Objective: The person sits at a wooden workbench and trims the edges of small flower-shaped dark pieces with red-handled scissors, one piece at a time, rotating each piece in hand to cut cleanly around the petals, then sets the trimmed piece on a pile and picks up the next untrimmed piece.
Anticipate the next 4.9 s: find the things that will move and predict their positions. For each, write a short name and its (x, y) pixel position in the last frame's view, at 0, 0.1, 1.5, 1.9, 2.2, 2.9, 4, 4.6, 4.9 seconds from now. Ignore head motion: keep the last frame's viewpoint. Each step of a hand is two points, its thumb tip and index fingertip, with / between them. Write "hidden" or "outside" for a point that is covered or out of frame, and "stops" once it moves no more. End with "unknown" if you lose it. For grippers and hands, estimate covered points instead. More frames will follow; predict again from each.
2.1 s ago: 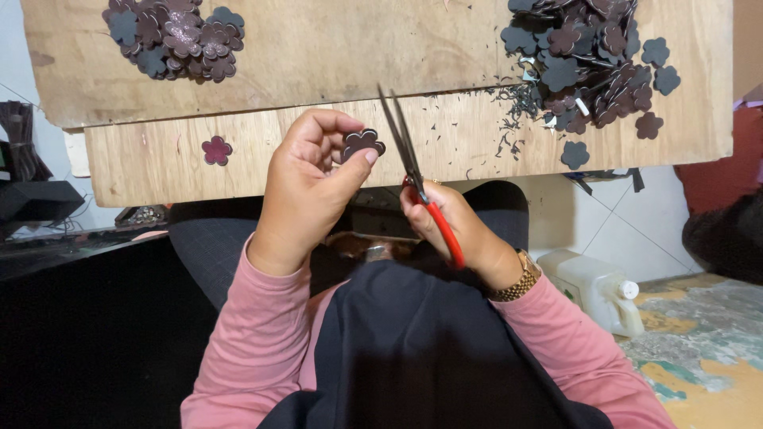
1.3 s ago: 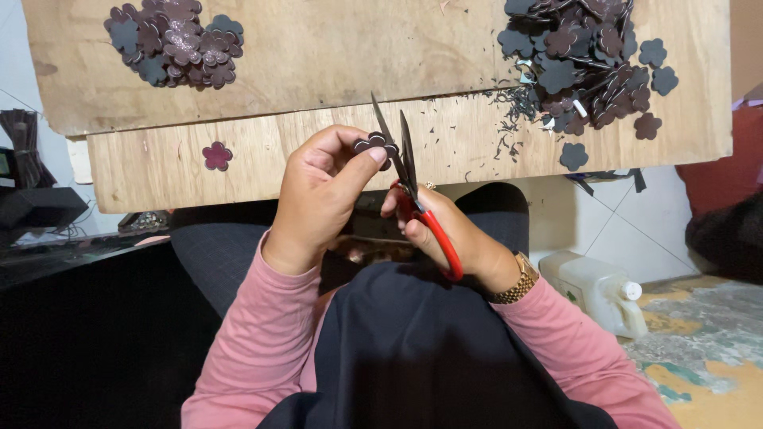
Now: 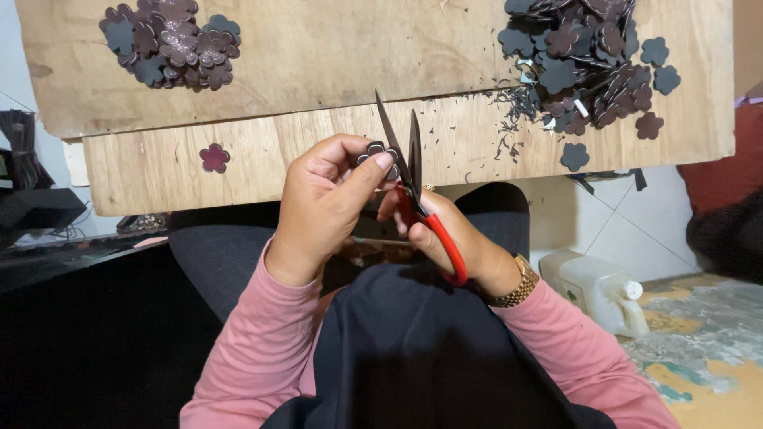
dark flower-shaped piece: (380, 160) (380, 158) (399, 175) (408, 182) (412, 180) (411, 175) (386, 171) (373, 167) (370, 162)
left hand: (382, 158)/(384, 154) (383, 159)/(385, 154) (398, 174)/(395, 166) (402, 174)/(397, 169) (405, 173)/(402, 171) (403, 170)/(398, 166) (386, 166)/(384, 158) (379, 164)/(379, 154) (378, 163)/(371, 147)
right hand: (414, 234)/(381, 194) (421, 233)/(379, 193) (419, 241)/(389, 210) (424, 240)/(389, 215) (425, 238)/(388, 209) (421, 233)/(398, 221) (414, 233)/(407, 230) stops

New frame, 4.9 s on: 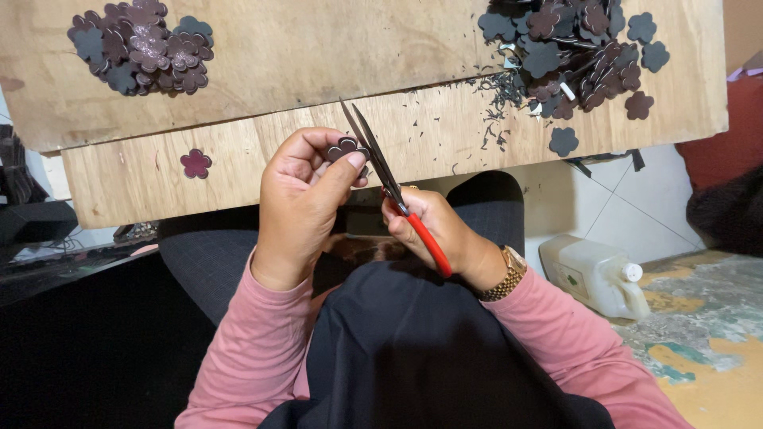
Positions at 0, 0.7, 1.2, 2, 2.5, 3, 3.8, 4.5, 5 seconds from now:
red-handled scissors: (397, 197) (396, 199) (399, 202) (401, 202) (397, 203) (398, 204) (461, 129) (464, 136) (454, 127)
dark flower-shaped piece: (348, 157) (345, 146) (358, 155) (360, 157) (351, 157) (348, 156) (386, 163) (370, 147) (362, 147)
left hand: (356, 157)/(348, 141) (346, 154)/(330, 124) (361, 163)/(327, 122) (361, 163)/(329, 128) (356, 165)/(318, 126) (349, 167)/(314, 127) (366, 177)/(360, 130) (361, 159)/(357, 157) (353, 155)/(342, 149)
right hand: (392, 226)/(396, 227) (390, 225)/(394, 228) (400, 236)/(388, 225) (402, 233)/(393, 226) (400, 236)/(398, 233) (398, 236)/(397, 230) (398, 167)/(411, 146) (414, 158)/(423, 151) (415, 148)/(425, 145)

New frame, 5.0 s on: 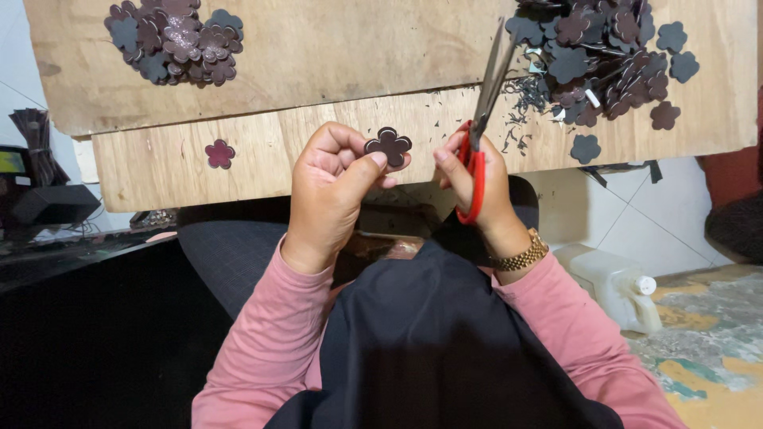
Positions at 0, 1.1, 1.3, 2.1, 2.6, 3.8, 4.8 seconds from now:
red-handled scissors: (478, 131) (516, 104) (513, 103) (515, 106) (511, 106) (608, 78) (482, 98)
dark flower-shaped piece: (387, 147) (360, 128) (330, 115) (318, 155) (220, 43) hidden hidden
left hand: (378, 154)/(368, 147) (355, 132)/(353, 115) (331, 131)/(312, 101) (317, 168)/(304, 170) (238, 66)/(203, 48) (492, 150)/(464, 78) (475, 131)/(484, 85)
right hand: (437, 150)/(447, 147) (489, 109)/(476, 125) (490, 108)/(477, 126) (481, 112)/(477, 127) (476, 113)/(472, 130) (559, 74)/(591, 79) (462, 107)/(477, 96)

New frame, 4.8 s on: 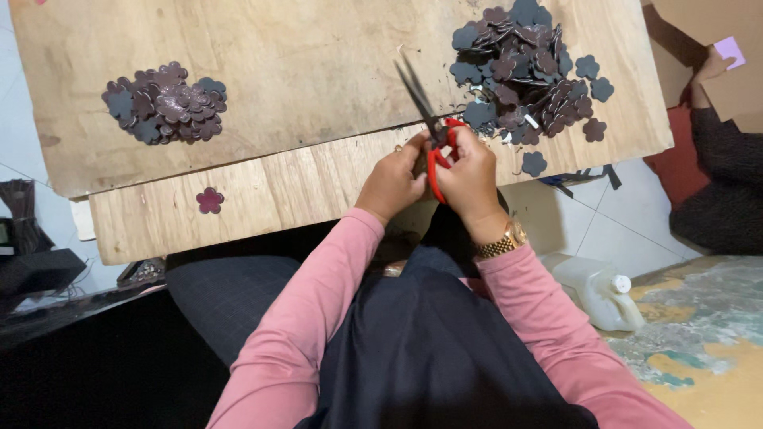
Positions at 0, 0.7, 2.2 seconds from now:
red-handled scissors: (436, 132) (469, 122) (474, 123)
left hand: (435, 160)/(437, 122) (375, 109)/(404, 87) (388, 100)/(406, 84)
right hand: (421, 141)/(432, 130) (431, 118)/(437, 124) (432, 110)/(438, 118)

